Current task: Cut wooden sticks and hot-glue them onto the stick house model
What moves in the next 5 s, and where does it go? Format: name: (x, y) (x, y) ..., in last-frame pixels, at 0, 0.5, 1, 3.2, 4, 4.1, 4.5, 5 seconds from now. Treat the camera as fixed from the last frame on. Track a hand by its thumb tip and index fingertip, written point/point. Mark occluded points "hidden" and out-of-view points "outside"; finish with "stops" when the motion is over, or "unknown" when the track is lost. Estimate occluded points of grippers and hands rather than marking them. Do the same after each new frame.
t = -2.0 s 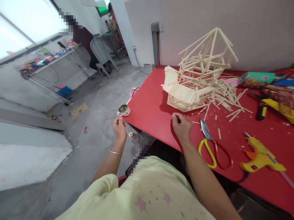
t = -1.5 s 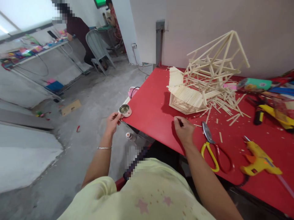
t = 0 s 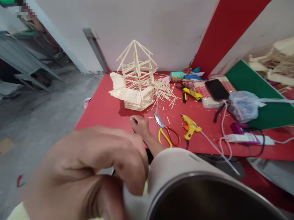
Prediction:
pink steel-lined mug: hidden hidden (108, 132) (72, 130) stops
right hand: (132, 119)/(130, 119) (132, 119)/(130, 119) (132, 118)/(130, 119) (170, 122)/(168, 121) (146, 113)/(142, 105) (145, 114)/(141, 106) (154, 117)/(152, 114) (150, 117)/(148, 118)

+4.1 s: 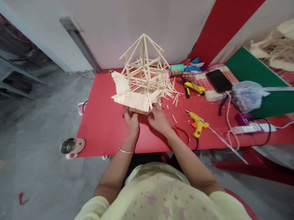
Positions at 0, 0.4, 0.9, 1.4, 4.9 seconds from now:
yellow hot glue gun: (198, 123) (198, 123) (198, 123) (198, 123) (169, 104)
left hand: (136, 112)/(129, 104) (135, 114)/(135, 113) (148, 115)/(148, 113) (153, 112)/(151, 109) (158, 120)/(158, 120)
right hand: (150, 117)/(145, 108) (162, 119)/(159, 117) (158, 121)/(155, 121) (195, 132)/(203, 127) (176, 119)/(177, 111)

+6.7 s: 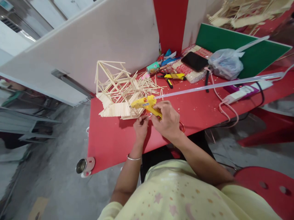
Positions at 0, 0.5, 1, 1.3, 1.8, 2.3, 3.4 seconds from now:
yellow hot glue gun: (147, 103) (146, 103) (143, 99) (144, 102) (143, 98) (147, 103) (147, 99)
right hand: (157, 113)/(154, 108) (155, 113)/(153, 108) (153, 110)/(150, 104) (154, 112)/(151, 107) (154, 109)/(149, 103) (158, 114)/(154, 108) (157, 110)/(152, 104)

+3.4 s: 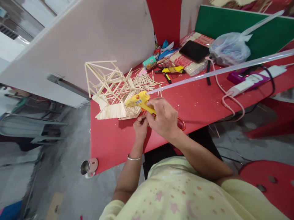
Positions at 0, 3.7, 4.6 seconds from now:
yellow hot glue gun: (140, 100) (130, 82) (151, 86)
right hand: (152, 111)/(147, 105) (142, 93)/(137, 84) (159, 95)/(157, 85)

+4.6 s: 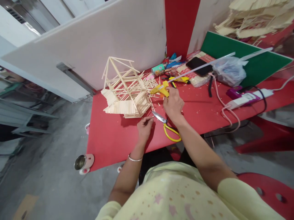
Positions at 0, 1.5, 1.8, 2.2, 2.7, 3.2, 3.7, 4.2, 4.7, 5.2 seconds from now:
yellow hot glue gun: (161, 89) (162, 88) (163, 87) (163, 88) (163, 93) (160, 88) (162, 87) (162, 89) (162, 92) (156, 96)
right hand: (167, 98)/(167, 89) (169, 97)/(169, 89) (169, 97)/(170, 88) (167, 96)/(169, 89) (168, 99)/(169, 91) (168, 96)/(166, 87) (169, 97)/(168, 88) (169, 99)/(169, 89) (169, 101)/(170, 92) (166, 105)/(165, 97)

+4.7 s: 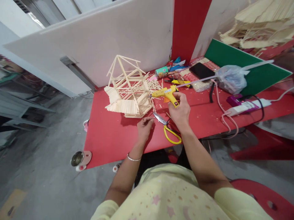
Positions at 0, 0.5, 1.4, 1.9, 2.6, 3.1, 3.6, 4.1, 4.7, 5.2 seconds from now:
yellow hot glue gun: (166, 94) (160, 97) (162, 103) (261, 103) (176, 107) (188, 105) stops
left hand: (154, 119)/(153, 119) (153, 119)/(151, 118) (148, 117)/(149, 121) (148, 116)/(148, 121) (150, 116)/(149, 119) (149, 116)/(149, 120) (145, 116)/(146, 120) (135, 117)/(135, 117) (134, 119)/(132, 116) (132, 119)/(125, 117)
right hand: (172, 103)/(174, 94) (169, 107)/(169, 99) (170, 111)/(168, 102) (261, 122)/(283, 105) (184, 113)/(185, 105) (194, 110)/(196, 105) (175, 115)/(173, 109) (148, 121)/(146, 111) (148, 119)/(145, 109) (157, 120)/(155, 119)

